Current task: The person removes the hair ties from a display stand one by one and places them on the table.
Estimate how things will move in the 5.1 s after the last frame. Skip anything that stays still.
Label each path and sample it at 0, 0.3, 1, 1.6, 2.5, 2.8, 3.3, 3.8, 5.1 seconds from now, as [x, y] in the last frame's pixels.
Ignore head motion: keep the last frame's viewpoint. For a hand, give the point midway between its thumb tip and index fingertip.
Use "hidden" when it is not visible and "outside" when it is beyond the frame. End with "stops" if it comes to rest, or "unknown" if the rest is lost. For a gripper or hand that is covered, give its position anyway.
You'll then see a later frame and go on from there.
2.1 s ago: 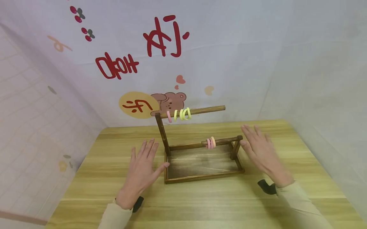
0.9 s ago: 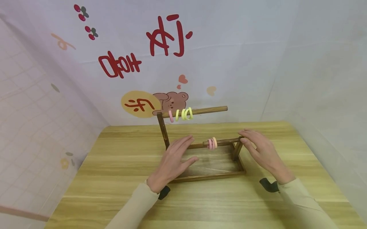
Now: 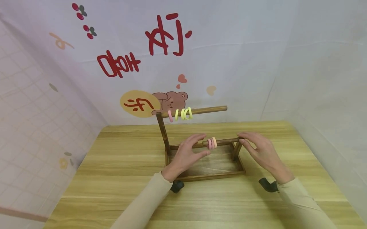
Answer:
pink hair tie: [209, 144] [209, 144] [210, 144] [210, 144] [205, 144] [204, 145] [202, 145] [196, 149] [186, 172]
left hand: [209, 144] [210, 143] [212, 145] [212, 144] [207, 145] [206, 146] [203, 147] [199, 150] [189, 176]

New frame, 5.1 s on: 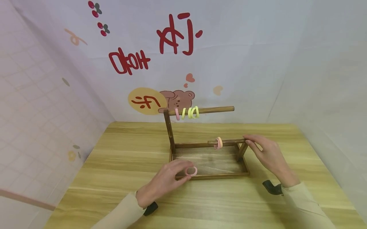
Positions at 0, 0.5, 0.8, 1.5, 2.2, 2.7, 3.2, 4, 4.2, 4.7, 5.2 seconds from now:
pink hair tie: [191, 170] [188, 181] [186, 186] [182, 194] stops
left hand: [193, 174] [191, 184] [187, 188] [185, 195] [183, 194] [186, 181] [197, 165] [215, 150] [217, 148] [222, 148] [223, 146]

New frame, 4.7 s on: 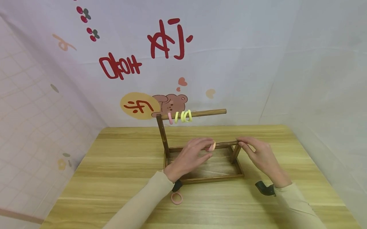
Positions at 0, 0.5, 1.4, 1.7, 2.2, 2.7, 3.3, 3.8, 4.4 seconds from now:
pink hair tie: [212, 148] [212, 148] [212, 148] [212, 148] [210, 148] [208, 147] [206, 147] stops
left hand: [215, 150] [216, 148] [214, 149] [214, 150] [213, 149] [210, 149] [208, 149] [206, 149] [205, 149]

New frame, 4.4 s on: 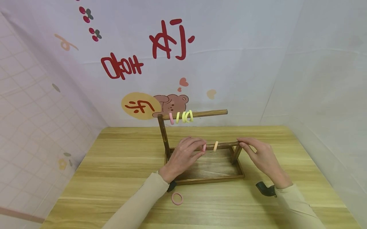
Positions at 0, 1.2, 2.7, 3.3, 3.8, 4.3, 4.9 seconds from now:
pink hair tie: [204, 148] [201, 150] [196, 177] [193, 192] [193, 197] stops
left hand: [206, 149] [202, 152] [198, 180] [195, 194] [196, 201] [197, 202] [201, 192]

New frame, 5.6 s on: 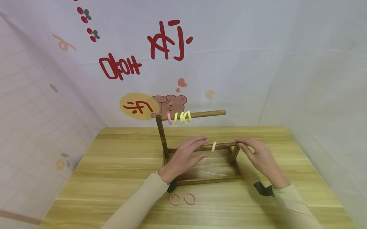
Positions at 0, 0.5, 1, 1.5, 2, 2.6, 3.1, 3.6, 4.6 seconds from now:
orange hair tie: [214, 146] [214, 146] [214, 146] [211, 146] [208, 147] [206, 146] [201, 146] [198, 147] [198, 153]
left hand: [209, 150] [217, 147] [217, 148] [215, 148] [212, 148] [208, 148] [205, 148] [202, 149] [201, 158]

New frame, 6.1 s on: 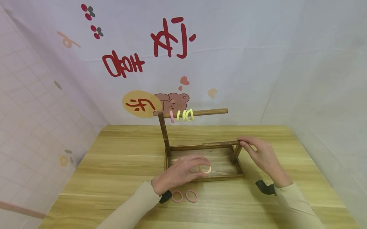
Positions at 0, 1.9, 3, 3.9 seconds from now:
orange hair tie: [205, 167] [205, 193] stops
left hand: [209, 174] [210, 198] [197, 174] [166, 123]

